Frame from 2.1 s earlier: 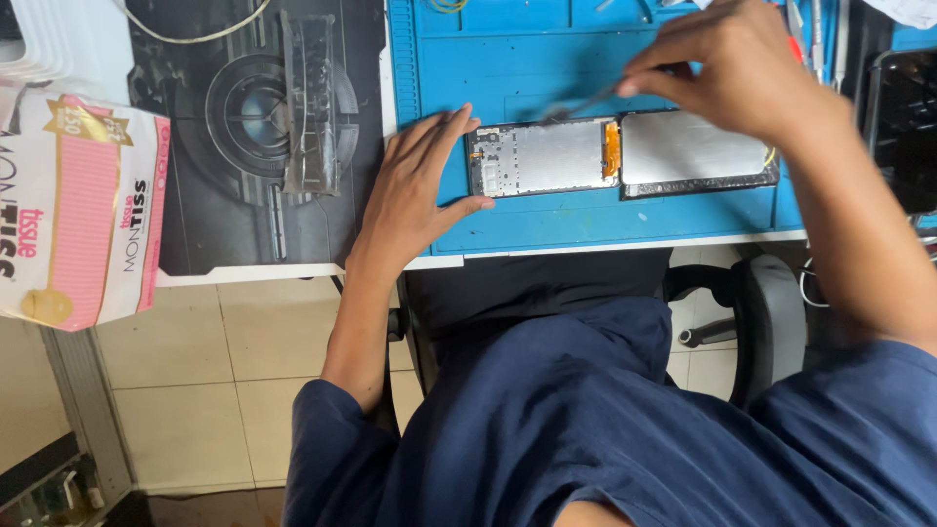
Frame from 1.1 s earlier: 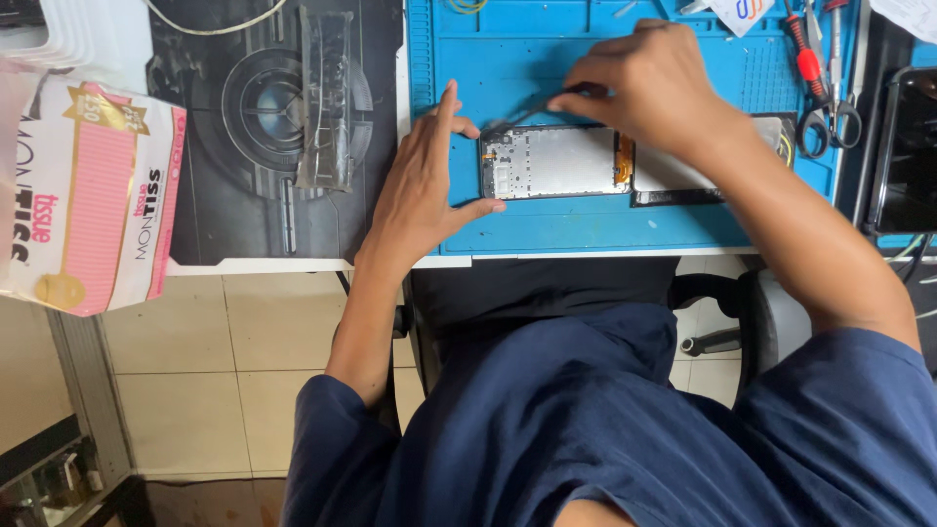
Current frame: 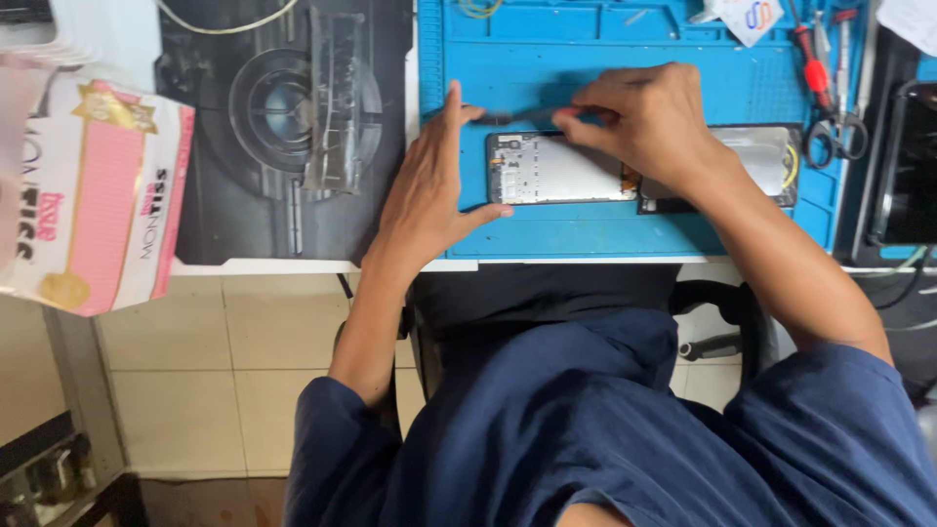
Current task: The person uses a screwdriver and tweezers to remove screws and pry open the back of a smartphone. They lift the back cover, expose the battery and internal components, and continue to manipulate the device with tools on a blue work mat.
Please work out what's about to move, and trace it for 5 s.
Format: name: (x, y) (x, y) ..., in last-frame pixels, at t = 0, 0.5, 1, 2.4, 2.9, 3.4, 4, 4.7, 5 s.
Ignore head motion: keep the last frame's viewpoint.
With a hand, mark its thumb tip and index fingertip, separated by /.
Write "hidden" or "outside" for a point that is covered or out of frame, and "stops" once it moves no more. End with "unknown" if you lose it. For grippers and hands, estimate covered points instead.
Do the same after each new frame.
black and red toothbrush: (556, 114) (561, 136) (590, 100) (627, 100) (592, 108) (652, 109) (635, 112) (555, 112) (549, 97)
left hand: (513, 213)/(445, 80) (514, 215)/(447, 81) (513, 217)/(453, 82) (503, 217)/(475, 79) (502, 215)/(470, 74) (501, 215)/(467, 78) stops
right hand: (556, 128)/(575, 112) (556, 135)/(577, 122) (580, 121)/(600, 112) (627, 113)/(649, 96) (605, 111)/(623, 94) (654, 118)/(667, 97) (640, 121)/(659, 100) (553, 122)/(571, 108) (549, 120)/(568, 103)

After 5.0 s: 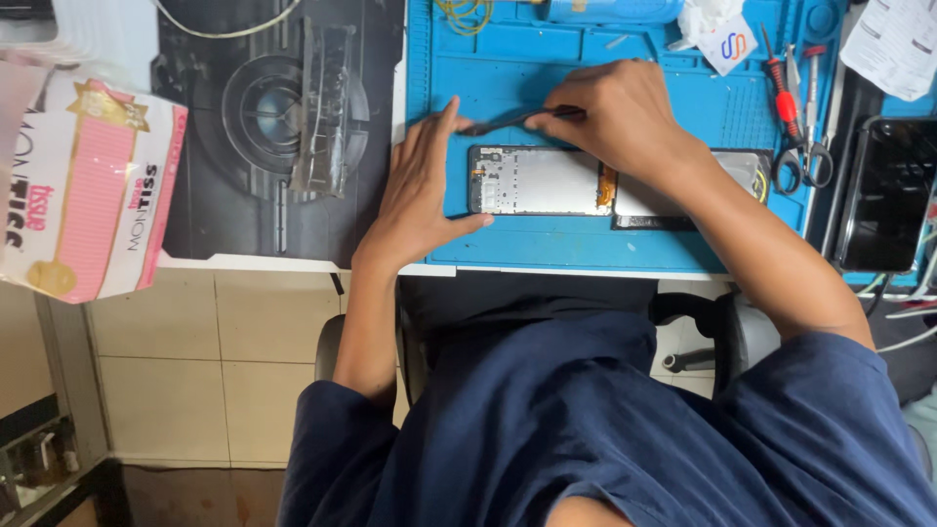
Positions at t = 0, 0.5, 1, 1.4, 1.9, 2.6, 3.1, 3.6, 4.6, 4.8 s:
black and red toothbrush: (536, 114) (538, 183) (547, 209) (557, 194) (612, 194) (564, 222) (649, 163) (572, 155) (644, 163) (637, 187)
left hand: (490, 226)/(453, 95) (473, 211)/(465, 100) (466, 189)/(456, 99) (458, 184)/(457, 100) (482, 211)/(461, 97) (483, 219)/(482, 116) (483, 226)/(480, 120) (486, 227)/(477, 115) (486, 220)/(464, 103) (486, 219)/(462, 101)
right hand: (535, 136)/(554, 121) (540, 192)/(557, 180) (546, 218)/(550, 200) (580, 215)/(548, 203) (632, 222)/(619, 209) (591, 239)/(567, 217) (653, 201)/(641, 185) (585, 168)/(561, 146) (652, 180)/(644, 169) (654, 179)/(646, 164)

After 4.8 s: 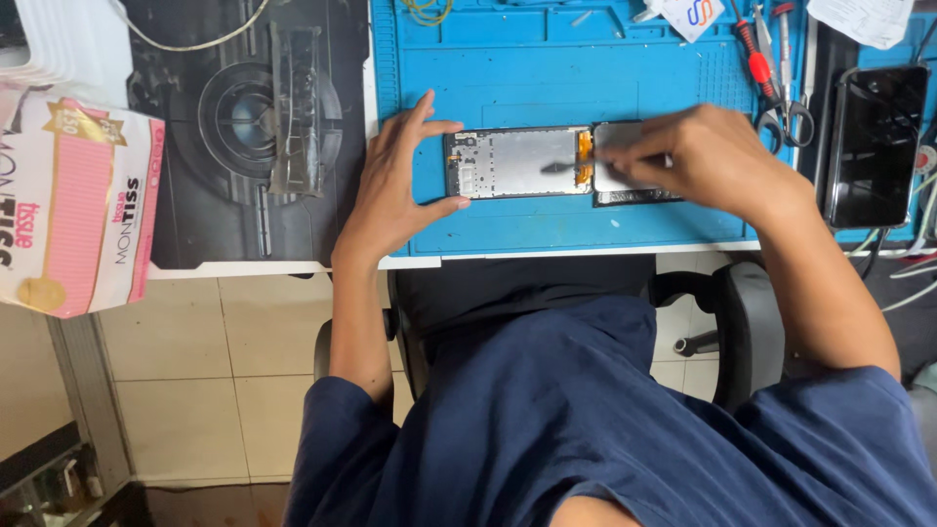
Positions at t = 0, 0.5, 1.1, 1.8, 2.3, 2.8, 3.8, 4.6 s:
black and red toothbrush: (612, 160) (558, 124) (608, 124) (517, 127) (601, 119) (556, 111) (511, 194) (570, 110)
left hand: (464, 207)/(425, 89) (463, 208)/(423, 89) (464, 205)/(369, 79) (464, 207)/(378, 78) (464, 208)/(394, 77) (455, 215)/(429, 93) (438, 217)/(439, 100) (428, 168)/(435, 93)
right hand: (628, 150)/(618, 136) (572, 132)/(554, 120) (617, 130)/(602, 113) (541, 135)/(521, 119) (626, 116)/(617, 103) (577, 120)/(573, 108) (522, 193)/(515, 180) (590, 116)/(578, 106)

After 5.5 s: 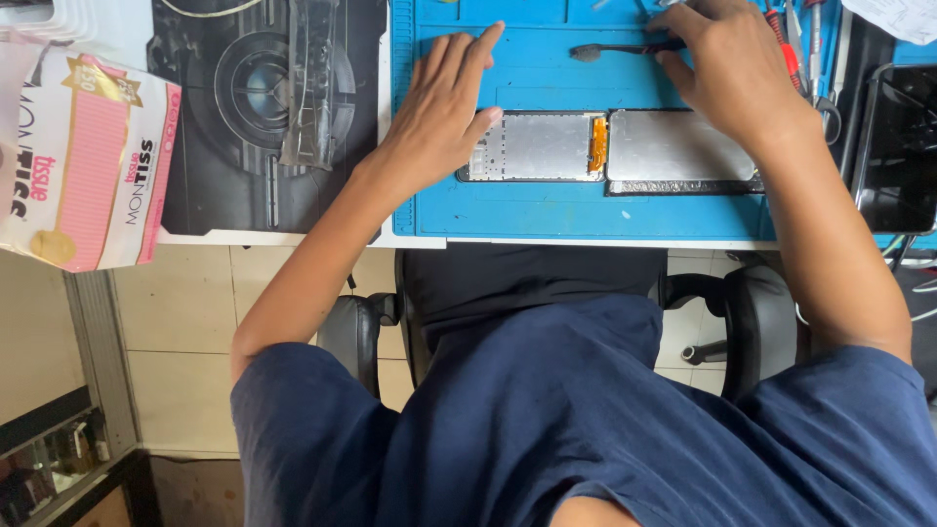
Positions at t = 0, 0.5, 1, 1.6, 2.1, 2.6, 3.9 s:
black and red toothbrush: (646, 48) (655, 52) (663, 87) stops
red and black screwdriver: (786, 53) (786, 53) (795, 53) (805, 53) hidden hidden (839, 165)
phone screen panel: (679, 146) (679, 146) (679, 146) (679, 146) (679, 146) (679, 146) (718, 151)
left hand: (509, 133)/(499, 26) (538, 144)/(546, 44) (503, 58)/(479, 66) (464, 101)/(474, 33) (521, 198)/(538, 91) (517, 194)/(538, 95) (654, 187)/(702, 109)
right hand: (668, 58)/(665, 33) (672, 62)/(662, 47) (740, 49)/(749, 36) (798, 61)/(805, 49) (661, 128)/(645, 110) (668, 132)/(652, 116) (824, 176)/(843, 151)

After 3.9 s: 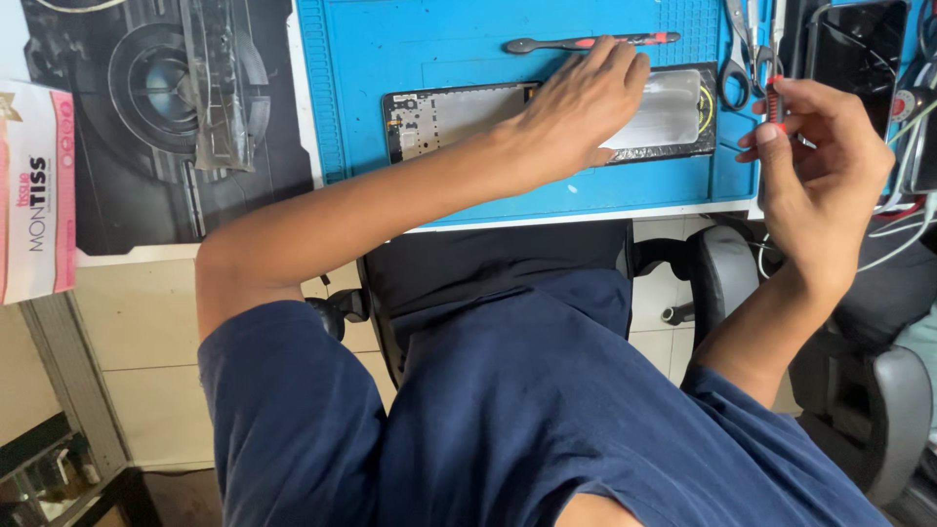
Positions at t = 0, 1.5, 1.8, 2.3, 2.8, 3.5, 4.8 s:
red and black screwdriver: (772, 111) (690, 164) (654, 167) (573, 211) (567, 229) (620, 118) (620, 131)
phone screen panel: (641, 111) (559, 90) (514, 92) (466, 109) (451, 106) (443, 98) (443, 106)
left hand: (599, 152)/(635, 62) (556, 158)/(555, 50) (533, 163)/(522, 62) (502, 172)/(477, 77) (493, 174)/(452, 70) (486, 175)/(447, 71) (482, 172)/(452, 74)
right hand: (760, 124)/(778, 93) (659, 141)/(668, 122) (620, 145)/(632, 126) (556, 181)/(561, 166) (542, 204)/(550, 192) (591, 131)/(606, 123) (587, 143)/(602, 130)

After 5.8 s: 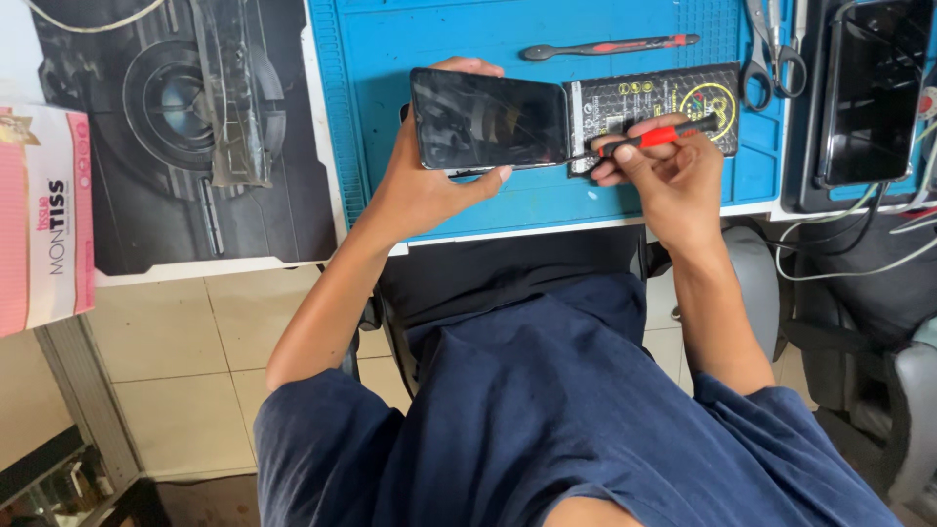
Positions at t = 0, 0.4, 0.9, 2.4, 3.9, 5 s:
red and black screwdriver: (653, 138) (662, 139) (649, 179) (579, 229) (589, 185) (631, 132)
right hand: (616, 147)/(627, 130) (623, 146)/(632, 129) (614, 176)/(633, 165) (570, 206)/(563, 187) (574, 160)/(579, 145) (600, 127)/(601, 106)

